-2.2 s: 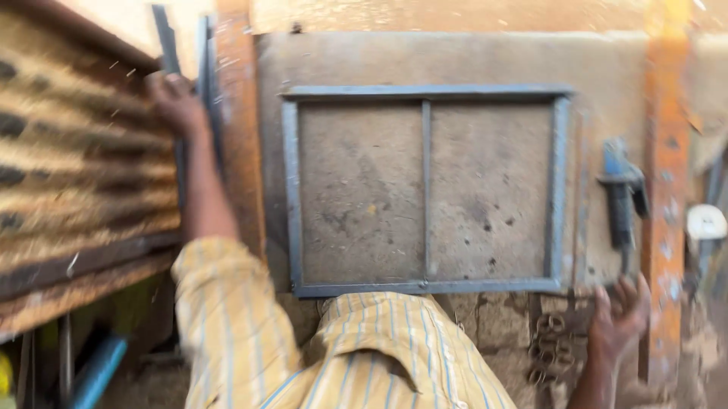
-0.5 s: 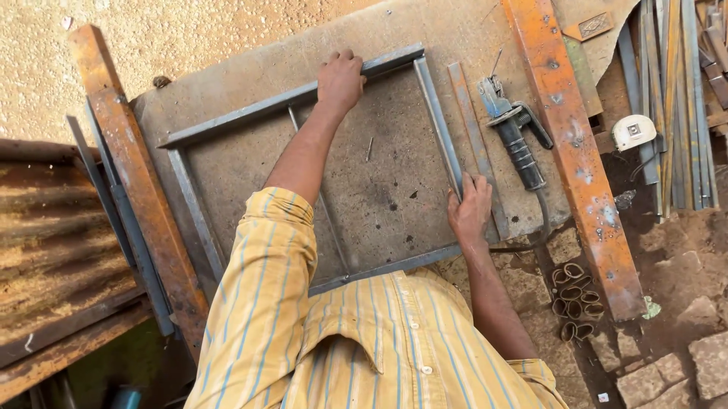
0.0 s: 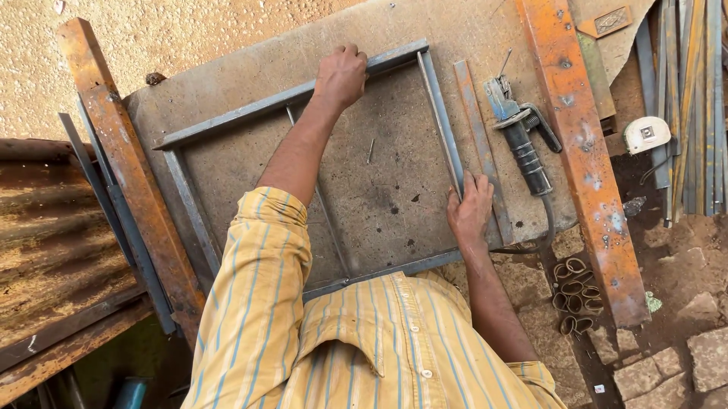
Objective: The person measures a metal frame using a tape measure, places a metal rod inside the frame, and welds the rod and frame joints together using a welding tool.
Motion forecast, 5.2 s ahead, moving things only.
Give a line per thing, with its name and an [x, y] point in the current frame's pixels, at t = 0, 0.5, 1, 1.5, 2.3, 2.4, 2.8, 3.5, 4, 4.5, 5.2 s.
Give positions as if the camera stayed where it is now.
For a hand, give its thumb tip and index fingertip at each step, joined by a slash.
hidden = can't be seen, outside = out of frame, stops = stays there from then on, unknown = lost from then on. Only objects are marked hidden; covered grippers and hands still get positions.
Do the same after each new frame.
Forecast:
thin round metal rod: [447, 150] [446, 151] [447, 148] [443, 147] [441, 148] [441, 149] [439, 151] [436, 153] [433, 155] stops
blue and black welding electrode holder: [518, 136] [518, 136] [518, 136] [518, 136] [518, 136] [518, 136] [508, 136] [522, 104] [465, 114] [463, 119] [463, 121]
left hand: [364, 78]/[356, 67] [362, 75]/[356, 68] [411, 84]/[377, 53] [432, 87]/[380, 45] [428, 87]/[377, 48] [429, 87]/[377, 49] [428, 88]/[378, 50] [427, 90]/[379, 53] [429, 90]/[379, 52] [430, 90]/[380, 53] [426, 83]/[375, 51]
right hand: [453, 191]/[468, 171] [454, 190]/[469, 172] [449, 186]/[466, 172] [448, 184]/[464, 170] [443, 185]/[459, 173] [440, 185]/[459, 172] [497, 153]/[530, 127] [510, 108]/[512, 91] [449, 113]/[457, 98] [450, 122]/[459, 113] [448, 122]/[454, 112]

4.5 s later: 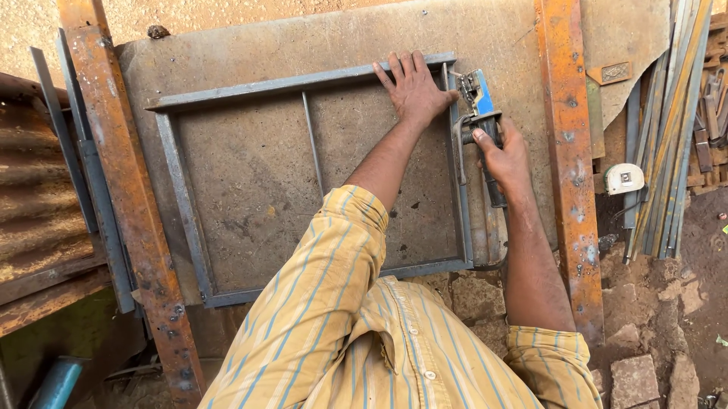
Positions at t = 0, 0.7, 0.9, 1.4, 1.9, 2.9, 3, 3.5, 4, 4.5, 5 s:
blue and black welding electrode holder: [486, 133] [485, 134] [487, 131] [484, 127] [489, 130] [503, 118] [501, 119] [490, 122] [504, 118] [494, 125] [492, 128]
left hand: [459, 99]/[413, 53] [457, 91]/[409, 49] [363, 64]/[332, 73] [258, 79]/[241, 91] [380, 96]/[347, 53] [465, 100]/[427, 49] [465, 100]/[427, 50] [467, 102]/[428, 50] [465, 121]/[440, 105] [443, 105]/[452, 125] [443, 121]/[443, 117]
right hand: [479, 135]/[487, 126] [477, 134]/[482, 125] [478, 132]/[480, 127] [474, 125]/[474, 120] [481, 130]/[487, 121] [498, 115]/[502, 103] [494, 117]/[502, 103] [481, 128]/[506, 104] [497, 120]/[508, 100] [486, 127]/[495, 109] [482, 131]/[491, 114]

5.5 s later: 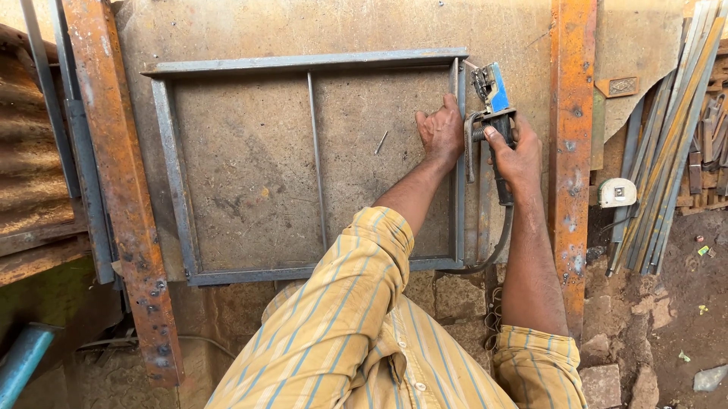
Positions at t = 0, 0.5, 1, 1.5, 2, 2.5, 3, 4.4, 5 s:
blue and black welding electrode holder: [497, 128] [495, 129] [500, 137] [485, 124] [485, 122] [491, 127] [488, 125] [489, 121] [525, 130]
left hand: [447, 117]/[448, 110] [448, 116]/[449, 108] [469, 122]/[450, 106] [446, 102]/[449, 121] [439, 114]/[444, 100] [467, 117]/[452, 110] [451, 117]/[446, 104] [449, 111]/[447, 93] [464, 121]/[447, 109]
right hand: [489, 131]/[499, 115] [488, 132]/[496, 115] [501, 131]/[494, 131] [478, 125]/[489, 109] [480, 123]/[487, 107] [494, 117]/[484, 116] [484, 122]/[484, 116] [484, 117]/[486, 107] [517, 157]/[546, 114]

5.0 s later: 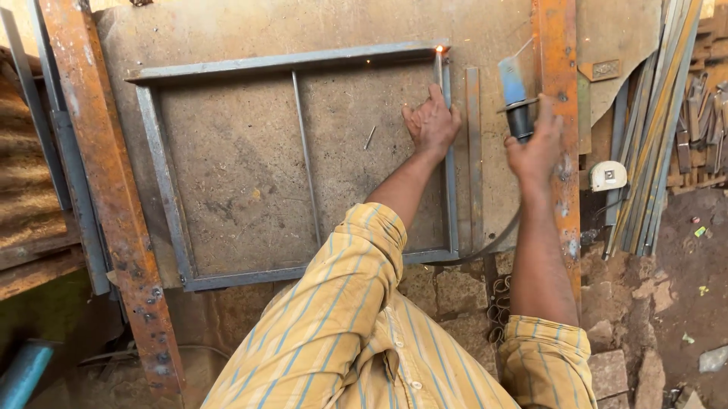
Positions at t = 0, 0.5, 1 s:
blue and black welding electrode holder: [518, 114] [510, 143] [510, 143]
rectangular grey steel frame: [307, 166] [307, 166] [291, 159]
left hand: [457, 107]/[439, 95] [388, 108]/[384, 91] [134, 102]/[119, 65]
right hand: [512, 143]/[540, 97] [471, 180]/[489, 173] [442, 222]/[462, 210]

